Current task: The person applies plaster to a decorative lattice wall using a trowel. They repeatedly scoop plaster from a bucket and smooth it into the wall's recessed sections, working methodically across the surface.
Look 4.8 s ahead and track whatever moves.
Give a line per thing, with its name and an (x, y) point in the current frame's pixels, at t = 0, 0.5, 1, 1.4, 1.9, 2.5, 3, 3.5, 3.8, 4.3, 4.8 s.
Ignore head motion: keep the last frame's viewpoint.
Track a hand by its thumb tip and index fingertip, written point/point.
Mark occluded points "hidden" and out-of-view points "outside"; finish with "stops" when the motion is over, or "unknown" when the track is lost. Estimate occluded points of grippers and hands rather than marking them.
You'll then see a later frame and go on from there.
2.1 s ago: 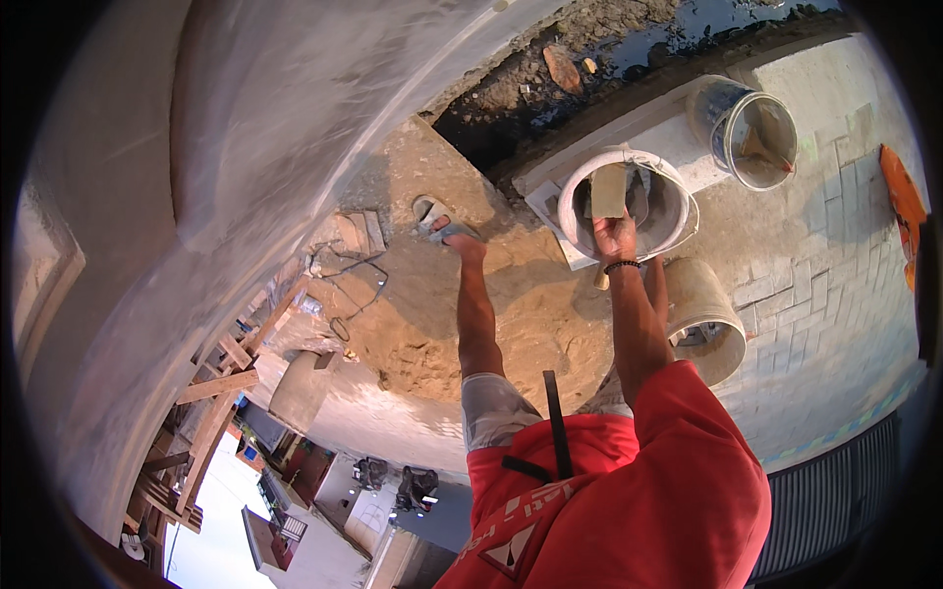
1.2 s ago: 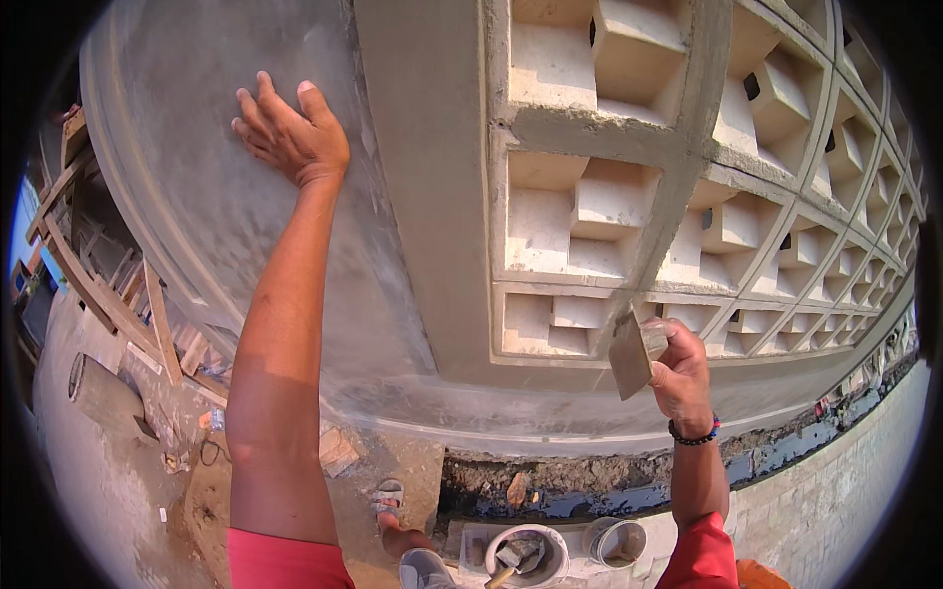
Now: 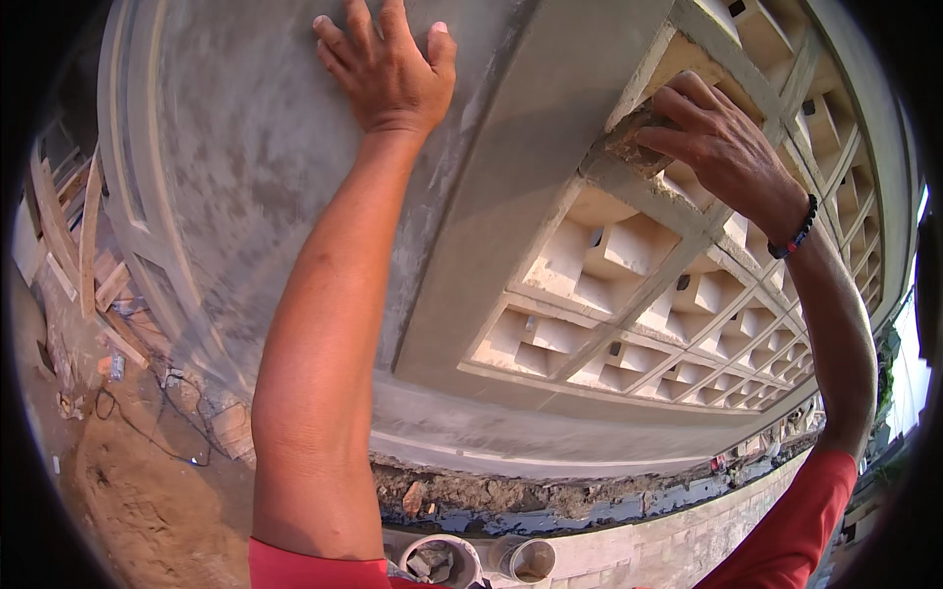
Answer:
small rectangular plastering float: (642, 141) (619, 177) (633, 192) (610, 200) (587, 241) (577, 227) (576, 238) (561, 259) (629, 213) (649, 264) (629, 236)
right hand: (665, 149)/(642, 135) (650, 208)/(634, 168) (632, 214)/(664, 173) (602, 214)/(647, 169) (587, 252)/(631, 210) (573, 237)/(615, 204) (582, 242)/(619, 208) (570, 270)/(604, 229) (627, 218)/(664, 187) (645, 270)/(680, 241) (621, 254)/(638, 208)

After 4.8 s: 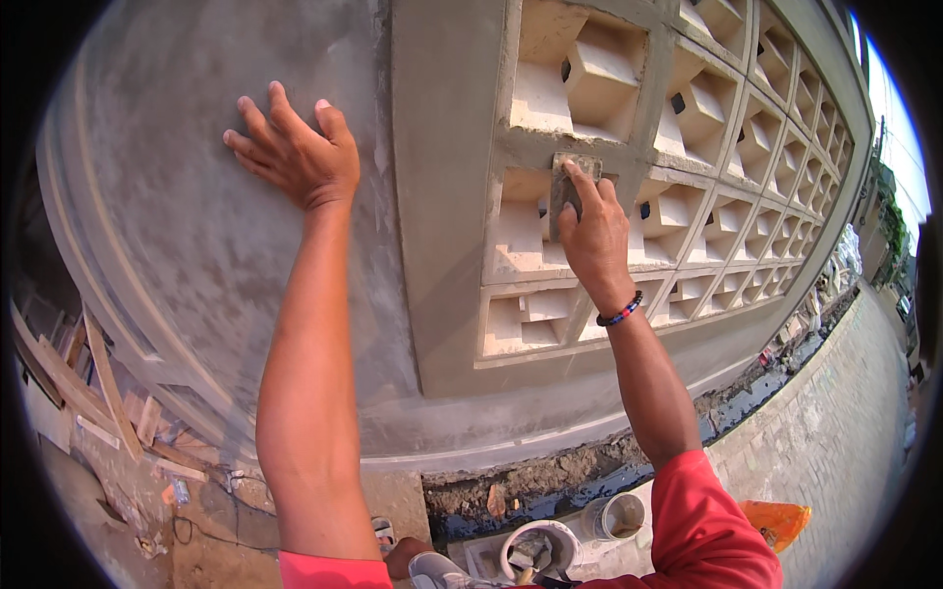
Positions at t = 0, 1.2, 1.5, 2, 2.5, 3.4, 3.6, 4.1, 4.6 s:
small rectangular plastering float: (573, 194) (585, 176) (631, 182) (621, 161) (578, 155) (556, 157) (596, 160) (562, 160) (532, 170)
right hand: (573, 214)/(571, 166) (604, 201)/(583, 158) (647, 200)/(622, 168) (644, 177)/(616, 148) (609, 170)/(574, 145) (595, 175)/(554, 143) (622, 178)/(589, 146) (591, 174)/(554, 147) (558, 182)/(520, 158)

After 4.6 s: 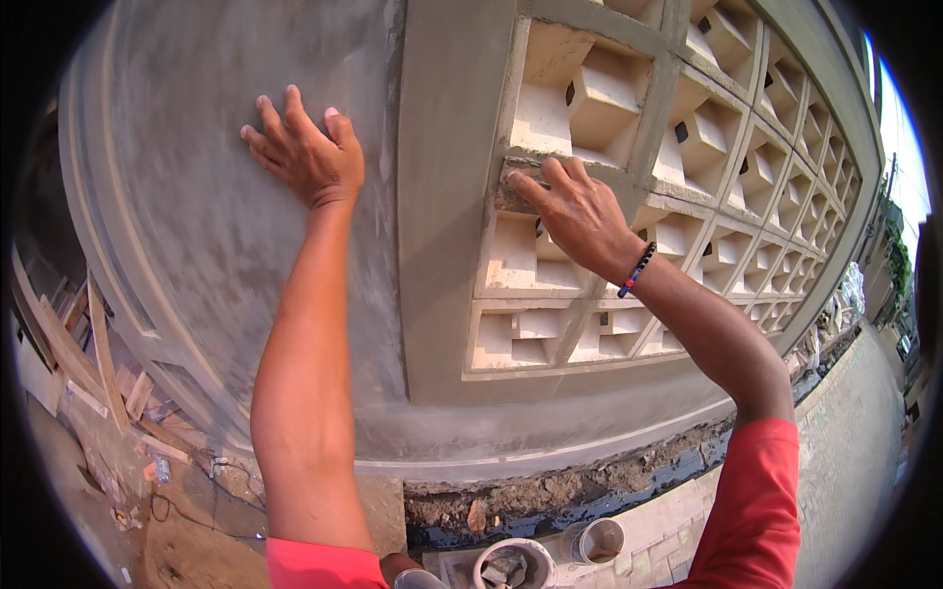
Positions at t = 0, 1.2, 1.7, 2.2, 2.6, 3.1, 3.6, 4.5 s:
small rectangular plastering float: (528, 188) (622, 173) (540, 183) (622, 213) (593, 191) (637, 198) (625, 220) (613, 208)
left hand: (330, 110)/(292, 85) (336, 109)/(296, 84) (330, 109)/(291, 84) (324, 113)/(285, 88) (309, 116)/(273, 90) (312, 117)/(275, 91) stops
right hand: (552, 201)/(517, 176) (641, 178)/(617, 144) (568, 203)/(535, 172) (639, 235)/(624, 201) (607, 211)/(590, 179) (652, 218)/(639, 184) (625, 238)/(642, 200) (624, 230)/(631, 186)

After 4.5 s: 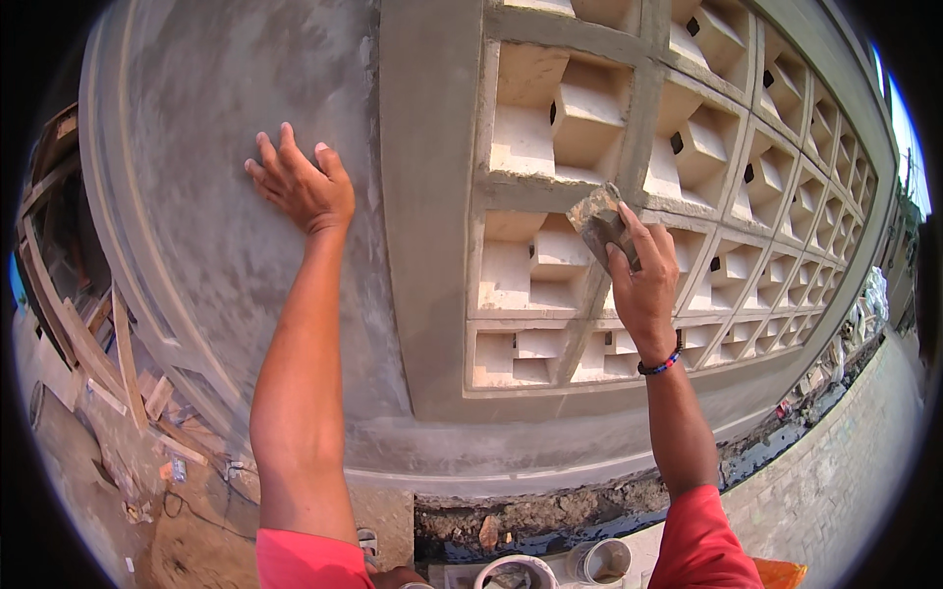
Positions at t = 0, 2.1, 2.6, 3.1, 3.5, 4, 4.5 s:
small rectangular plastering float: (606, 228) (598, 574) (582, 568) (630, 553) (619, 351) (548, 216) (532, 238)
right hand: (619, 250)/(622, 204) (605, 573)/(606, 571) (583, 566)/(584, 568) (643, 555)/(637, 548) (617, 363)/(636, 323) (545, 239)/(550, 188) (529, 253)/(529, 206)

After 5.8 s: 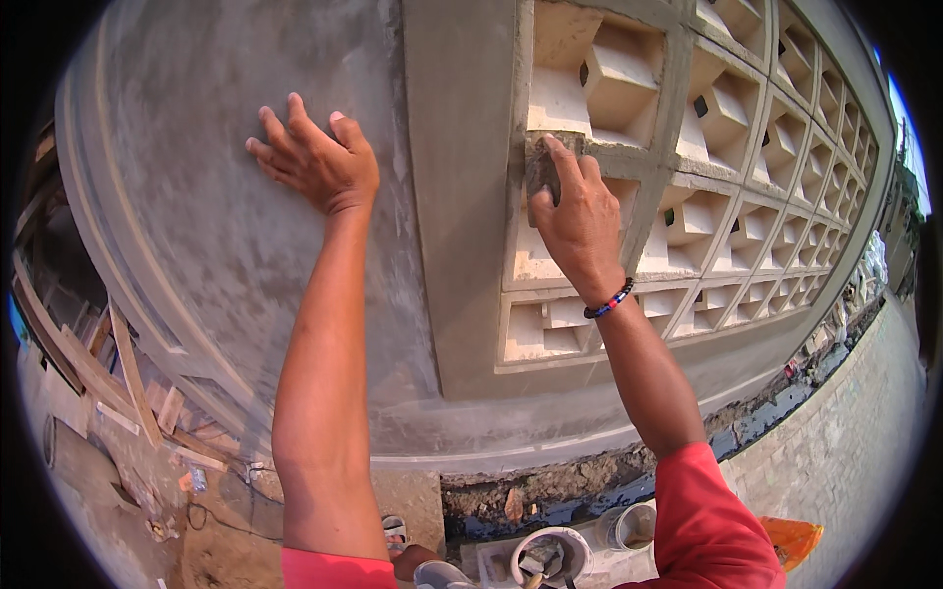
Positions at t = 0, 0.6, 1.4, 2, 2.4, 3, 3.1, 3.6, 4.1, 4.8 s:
small rectangular plastering float: (553, 174) (575, 220) (615, 191) (601, 215) (611, 212) (618, 192) (589, 217) (636, 199) (627, 195) (580, 212)
left hand: (340, 114)/(296, 94) (335, 115)/(293, 95) (323, 119)/(283, 100) (320, 123)/(278, 101) (323, 120)/(281, 98) (321, 119)/(281, 98) stops
right hand: (550, 203)/(549, 149) (579, 233)/(579, 184) (612, 206)/(623, 158) (605, 219)/(616, 174) (615, 219)/(630, 176) (619, 201)/(639, 168) (604, 215)/(620, 179) (633, 203)/(654, 173) (623, 200)/(644, 174) (587, 224)/(612, 183)

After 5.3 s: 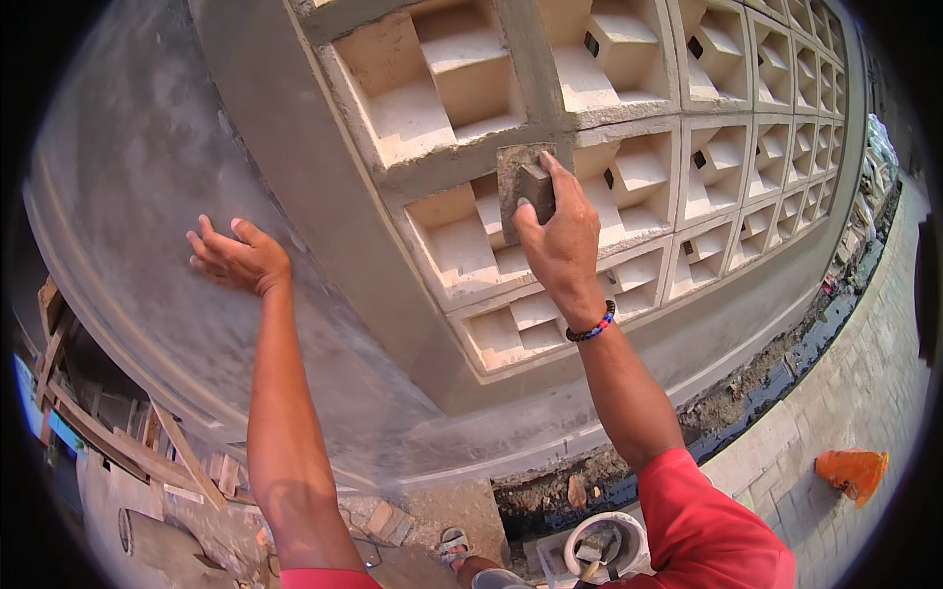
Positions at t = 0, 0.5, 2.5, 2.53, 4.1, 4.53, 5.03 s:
small rectangular plastering float: (526, 188) (545, 172) (573, 186) (578, 201) (685, 516) (685, 506) (710, 503)
right hand: (520, 206)/(538, 156) (541, 190)/(555, 149) (584, 199)/(570, 151) (587, 214)/(574, 165) (688, 513)/(686, 512) (676, 514)/(678, 518) (718, 506)/(716, 497)

